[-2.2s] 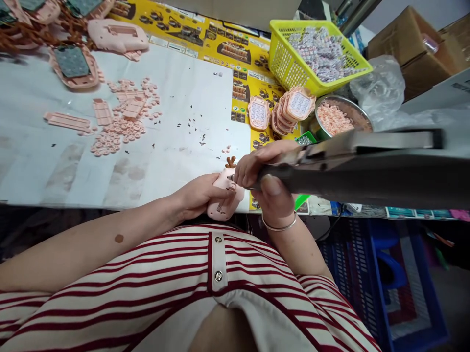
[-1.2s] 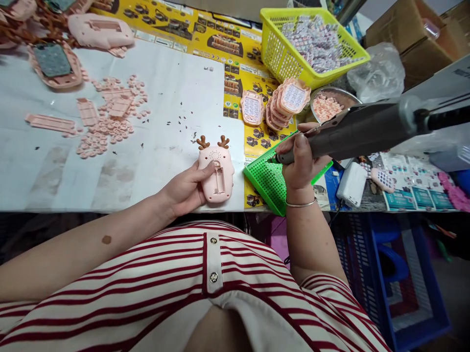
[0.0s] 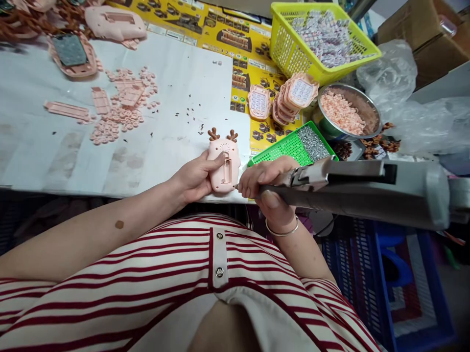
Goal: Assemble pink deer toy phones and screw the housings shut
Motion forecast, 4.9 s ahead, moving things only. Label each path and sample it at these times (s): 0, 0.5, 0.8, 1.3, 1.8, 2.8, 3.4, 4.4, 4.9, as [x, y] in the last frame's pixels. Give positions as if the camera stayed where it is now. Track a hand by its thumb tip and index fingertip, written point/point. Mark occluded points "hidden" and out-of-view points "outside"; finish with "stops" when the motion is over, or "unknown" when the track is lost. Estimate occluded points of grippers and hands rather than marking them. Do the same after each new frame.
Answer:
gray electric screwdriver: [352, 191] [381, 128] [371, 125] [367, 181] [350, 182] [363, 184] [371, 200] [350, 199] [340, 198]
pink deer toy phone: [223, 164] [223, 165] [222, 165] [223, 162] [223, 161] [220, 197] [223, 182] [215, 168] [219, 161]
left hand: [229, 154]/[228, 145] [228, 154]/[225, 144] [226, 155]/[225, 146] [228, 150]/[225, 140] [231, 155]/[223, 141] [237, 197]/[229, 198] [233, 200]/[223, 193] [228, 167]/[225, 150] [222, 158]/[204, 123]
right hand: [263, 202]/[255, 179] [320, 131]/[315, 129] [311, 130]/[310, 123] [303, 179]/[300, 156] [244, 189]/[240, 162] [367, 190]/[330, 171] [325, 216]/[292, 173] unknown

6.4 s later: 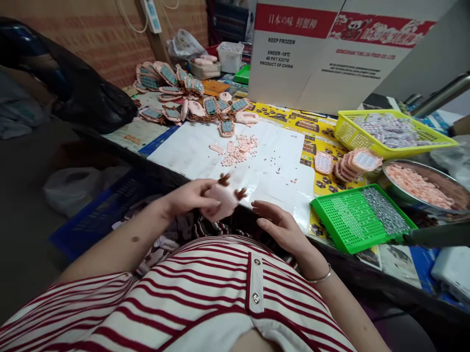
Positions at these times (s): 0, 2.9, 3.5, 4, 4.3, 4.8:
pink antlered housing with circuit board: hidden [178, 147] [178, 147] [171, 145] [196, 150] [274, 172]
pile of pink deer housings: [209, 110] hidden [222, 126] [221, 131] stops
right hand: [256, 220]/[252, 203] [255, 161]/[255, 170] [250, 164]/[250, 172] [250, 163]/[250, 170] [247, 164]/[246, 168] [289, 173]/[280, 177]

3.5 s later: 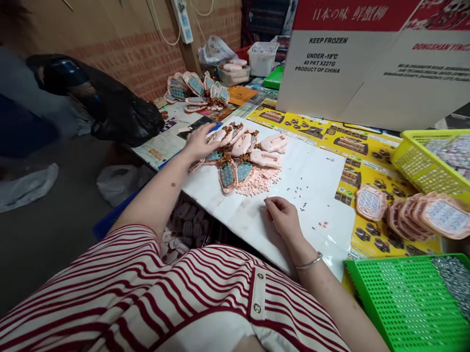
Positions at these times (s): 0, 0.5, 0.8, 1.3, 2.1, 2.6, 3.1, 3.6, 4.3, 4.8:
pink antlered housing with circuit board: [195, 164] [187, 162] [208, 174] [292, 215] [283, 217] [282, 211] [274, 219] [273, 233] [285, 232] [290, 236]
pink keypad front shell: [372, 202] [372, 202] [372, 202] [372, 202] [364, 207] [317, 206] [314, 224] [308, 249] [296, 239] [298, 239]
left hand: [217, 144]/[213, 126] [193, 172]/[177, 148] [210, 191]/[201, 152] [263, 225]/[258, 180] [281, 202]/[300, 206] [281, 195]/[297, 199] [274, 200]/[293, 202] [279, 218]/[291, 230] [314, 247]/[309, 226] [322, 247]/[313, 231]
right hand: [264, 198]/[264, 206] [264, 198]/[264, 204] [260, 201]/[260, 201] [312, 231]/[300, 227] [355, 219]/[352, 216] [314, 228]/[308, 225] [315, 260]/[320, 233] [326, 258]/[300, 227] [290, 257]/[299, 219] [294, 259]/[297, 222]

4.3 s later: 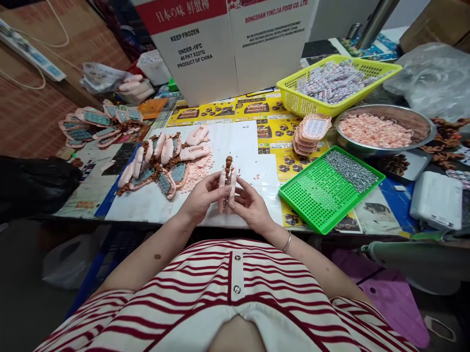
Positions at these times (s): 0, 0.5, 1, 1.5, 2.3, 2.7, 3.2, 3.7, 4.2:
pink antlered housing with circuit board: [223, 191] [228, 191] [234, 195] [232, 196] [243, 201] [253, 187] [218, 191] [234, 193] [266, 221]
pink keypad front shell: [233, 191] [236, 190] [241, 196] [231, 201] [243, 197] [255, 193] [220, 188] [236, 189] hidden
left hand: [233, 186]/[234, 175] [237, 182]/[237, 177] [238, 184]/[243, 179] [235, 189]/[234, 185] [243, 196]/[239, 190] [243, 195]/[244, 184] [206, 178]/[221, 175] [218, 176]/[232, 174] [269, 212]/[274, 203]
right hand: [227, 204]/[232, 175] [231, 203]/[234, 179] [234, 212]/[230, 189] [233, 208]/[231, 199] [246, 206]/[243, 190] [258, 190]/[257, 175] [220, 208]/[224, 189] [233, 212]/[241, 182] [428, 229]/[405, 197]

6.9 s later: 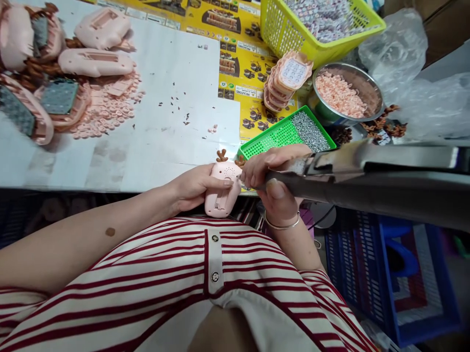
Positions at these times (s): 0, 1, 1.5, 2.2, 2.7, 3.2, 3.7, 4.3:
gray electric screwdriver: [371, 186] [402, 172] [399, 166] [353, 162] [344, 165] [352, 175] [347, 172] [350, 134]
left hand: [237, 185]/[239, 174] [236, 186]/[236, 176] [237, 187]/[235, 179] [236, 189]/[235, 181] [236, 187]/[235, 181] [236, 185]/[238, 179] [237, 184]/[237, 179] [238, 185]/[232, 185]
right hand: [272, 186]/[266, 156] [332, 161]/[329, 147] [333, 158]/[333, 147] [256, 177]/[268, 142] [245, 174]/[258, 143] [252, 184]/[251, 162] [253, 180]/[259, 149] [230, 168]/[233, 149]

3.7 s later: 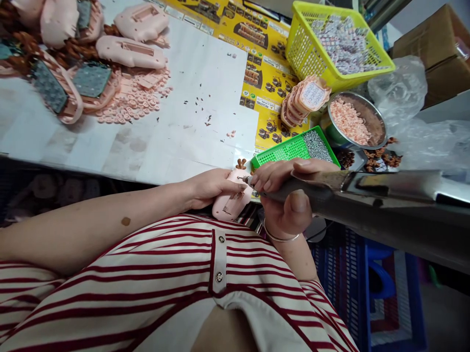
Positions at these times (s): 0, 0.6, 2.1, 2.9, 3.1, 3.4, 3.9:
gray electric screwdriver: [375, 205] [374, 171] [401, 220] [376, 231] [380, 237] [409, 207] [398, 186]
pink antlered housing with circuit board: [233, 195] [231, 199] [232, 171] stops
left hand: [251, 192]/[248, 186] [251, 193]/[244, 192] [238, 170]/[243, 160] stops
right hand: [286, 196]/[292, 170] [260, 180]/[261, 162] [362, 203]/[361, 189] [270, 227]/[274, 203] [284, 230]/[288, 203] [348, 182]/[349, 172] [335, 172]/[331, 167]

